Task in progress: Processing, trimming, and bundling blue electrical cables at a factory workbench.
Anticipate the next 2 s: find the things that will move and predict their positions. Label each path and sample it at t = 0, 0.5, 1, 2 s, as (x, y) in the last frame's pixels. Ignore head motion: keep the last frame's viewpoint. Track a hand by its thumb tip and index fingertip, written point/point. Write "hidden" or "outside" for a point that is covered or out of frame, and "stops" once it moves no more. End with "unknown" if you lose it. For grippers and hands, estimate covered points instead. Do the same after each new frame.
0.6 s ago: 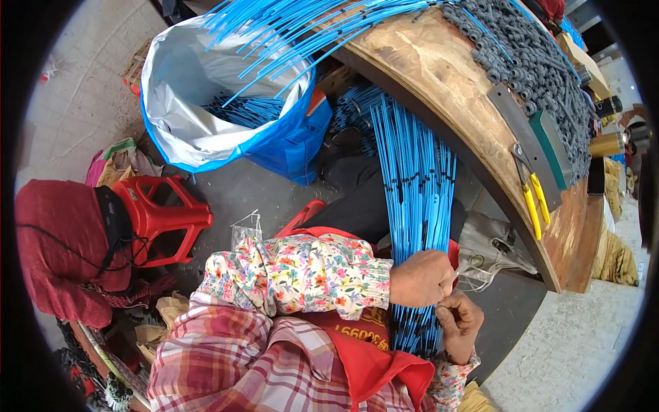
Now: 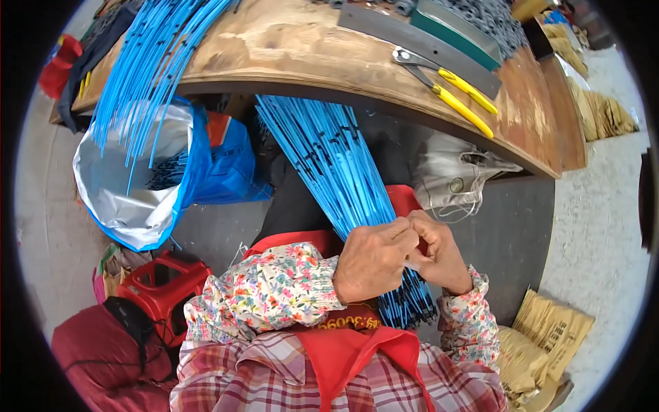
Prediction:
bundle of blue cables: (357, 203) (357, 203) (357, 203) (387, 187)
white tying strip: (411, 265) (405, 249) (400, 235) (397, 209)
left hand: (399, 252)/(402, 250) (393, 234)/(399, 234) (390, 249)/(379, 251) (366, 218)/(364, 215)
right hand: (406, 243)/(408, 236) (408, 236)/(406, 231) (414, 227)/(413, 225) (415, 214)/(398, 205)

